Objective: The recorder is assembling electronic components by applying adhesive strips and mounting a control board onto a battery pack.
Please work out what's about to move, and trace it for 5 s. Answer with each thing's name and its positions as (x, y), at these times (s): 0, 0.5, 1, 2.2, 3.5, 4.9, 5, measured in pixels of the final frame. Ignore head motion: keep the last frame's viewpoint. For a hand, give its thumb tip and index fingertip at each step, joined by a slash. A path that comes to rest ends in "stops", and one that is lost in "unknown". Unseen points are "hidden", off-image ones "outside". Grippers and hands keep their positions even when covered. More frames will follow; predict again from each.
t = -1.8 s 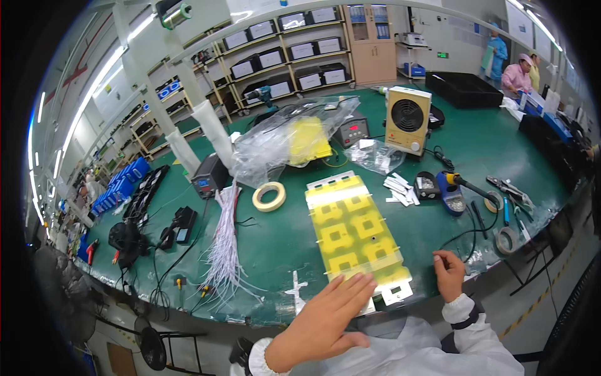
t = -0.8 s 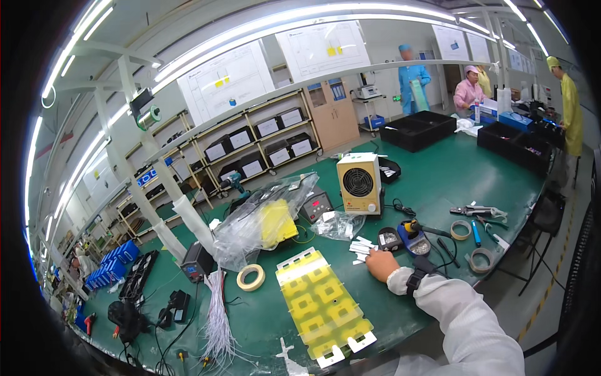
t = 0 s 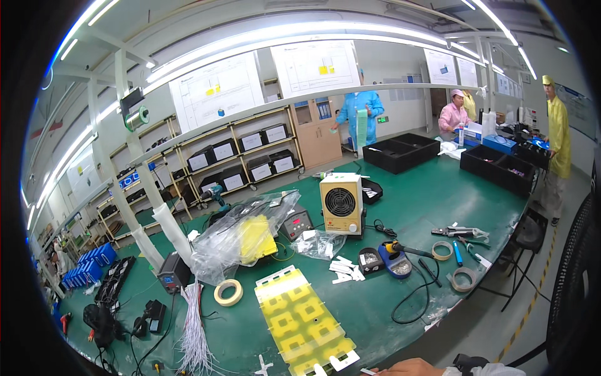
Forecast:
white adhesive strip: (368, 371) hidden hidden hidden outside (311, 336) (309, 340)
left hand: outside/(373, 371) outside/(358, 370) outside/(357, 372) outside outside outside/(300, 362) outside/(299, 363)
right hand: outside/(384, 375) outside outside (395, 372)/(393, 368) (378, 349)/(373, 350) (306, 322)/(309, 322) (304, 325)/(307, 326)

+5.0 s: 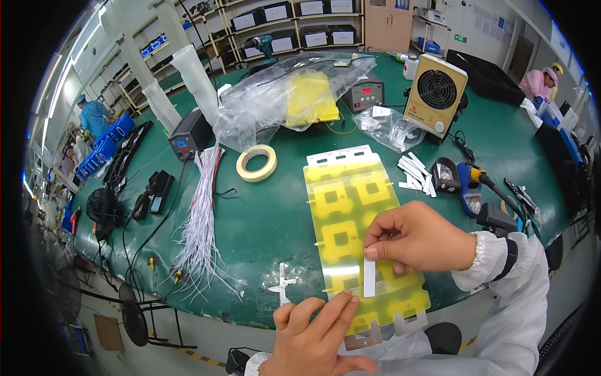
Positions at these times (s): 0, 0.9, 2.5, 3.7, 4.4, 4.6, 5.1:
white adhesive strip: (369, 276) (360, 274) (359, 275) (353, 269) stops
left hand: (384, 365)/(345, 308) (377, 360)/(347, 307) (380, 358)/(350, 305) (384, 351)/(354, 297) (378, 341)/(355, 294) (368, 334)/(352, 286) (358, 317)/(344, 267)
right hand: (371, 253)/(372, 252) (358, 251)/(359, 253) (357, 251)/(357, 252) (355, 279)/(356, 247) (349, 219)/(358, 184) (381, 188)/(393, 156) (437, 190)/(436, 189)

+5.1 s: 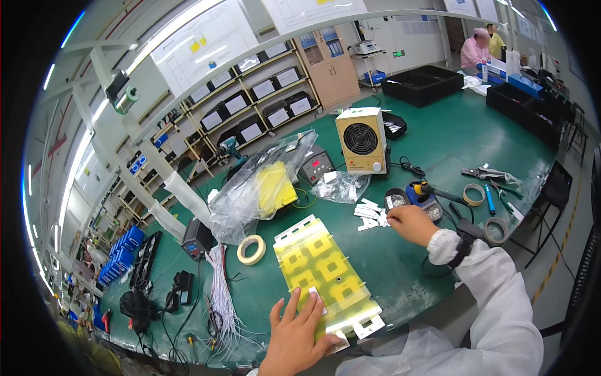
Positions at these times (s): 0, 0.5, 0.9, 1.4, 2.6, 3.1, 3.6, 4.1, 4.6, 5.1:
white adhesive strip: hidden hidden (387, 218) hidden (379, 368) (382, 367) (381, 367) (378, 367) hidden hidden
left hand: (338, 335)/(317, 302) outside (377, 369)/(375, 361) (396, 373)/(391, 361) (376, 371)/(375, 363) (379, 374)/(376, 367) (377, 374)/(375, 365) (376, 373)/(374, 365) (377, 370)/(376, 362) outside
right hand: (389, 220)/(389, 219) (371, 215)/(371, 214) (394, 223)/(392, 229) (393, 363)/(390, 363) (385, 370)/(379, 366) (389, 371)/(380, 367) (387, 370)/(378, 367) (382, 369)/(375, 368) (378, 371)/(377, 369) (428, 283)/(422, 277)

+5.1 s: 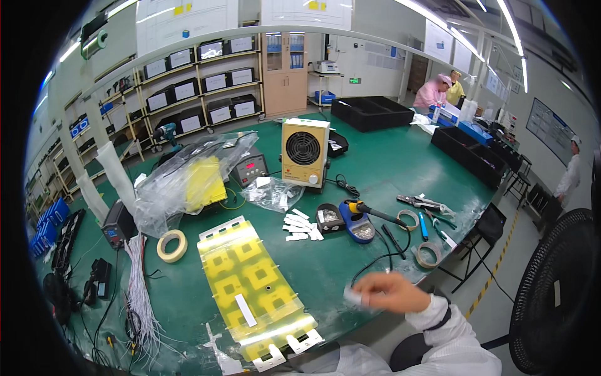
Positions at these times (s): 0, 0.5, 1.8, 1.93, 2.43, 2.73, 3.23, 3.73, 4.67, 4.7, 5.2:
white adhesive strip: hidden hidden outside outside (267, 298) (264, 297) (262, 301) (262, 304) (260, 302) (260, 302) (256, 300)
left hand: outside outside outside/(320, 363) outside (312, 366)/(273, 342) (341, 364)/(292, 340) (344, 359)/(293, 336) (346, 355)/(296, 336) (341, 353)/(291, 327) stops
right hand: (361, 301)/(354, 295) (295, 200)/(297, 199) (356, 375)/(343, 375) (372, 356)/(367, 357) (271, 287)/(270, 288) (268, 287)/(269, 289) (265, 293)/(266, 295) (265, 294)/(266, 296) (264, 294)/(265, 296) (264, 294)/(265, 296) (262, 294)/(260, 293)

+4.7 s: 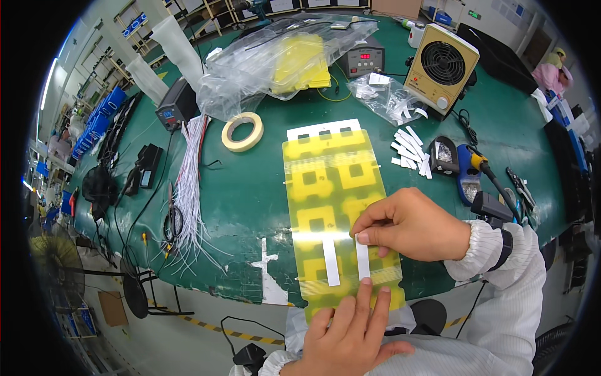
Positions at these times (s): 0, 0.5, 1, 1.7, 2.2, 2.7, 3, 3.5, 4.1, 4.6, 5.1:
left hand: (416, 346)/(380, 291) (418, 344)/(380, 289) (419, 344)/(381, 289) (324, 352)/(295, 318) (263, 251)/(263, 250) (271, 254)/(270, 253) (273, 254)/(272, 254) unknown
right hand: (364, 237)/(360, 235) (364, 241)/(358, 234) (365, 239)/(362, 235) (370, 254)/(367, 244) (371, 258)/(364, 243) (386, 274)/(381, 265) (387, 273)/(389, 268) (382, 270)/(383, 264) (378, 230)/(370, 221) (411, 117)/(410, 115) (363, 286)/(354, 277)

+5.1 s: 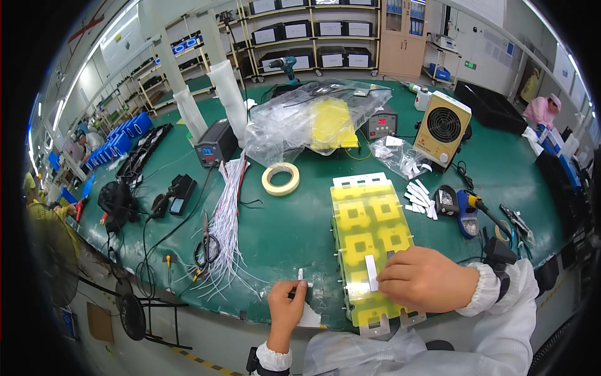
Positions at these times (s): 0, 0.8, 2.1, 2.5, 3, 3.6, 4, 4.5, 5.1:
silver control board with black wires: (361, 92) (361, 92) (361, 92) (361, 92) (361, 92) (361, 92) (365, 91) (375, 103) (298, 228)
clear plastic packaging tray: (314, 118) (314, 118) (314, 118) (314, 118) (318, 120) (316, 129) (317, 120) (368, 89) (368, 89)
left hand: (304, 284)/(302, 286) (306, 285)/(305, 286) (295, 285)/(294, 286) (276, 249)/(280, 249) (295, 147)/(299, 159) (291, 176)/(287, 179) (295, 161)/(293, 171) (317, 116)/(316, 116) (300, 233)/(291, 224)
right hand: (395, 294)/(389, 286) (393, 289)/(386, 285) (389, 143)/(389, 127) (345, 148)/(342, 130) (342, 158)/(339, 141) (390, 117)/(390, 116) (385, 77)/(383, 86) (425, 68)/(412, 78) (352, 248)/(341, 244)

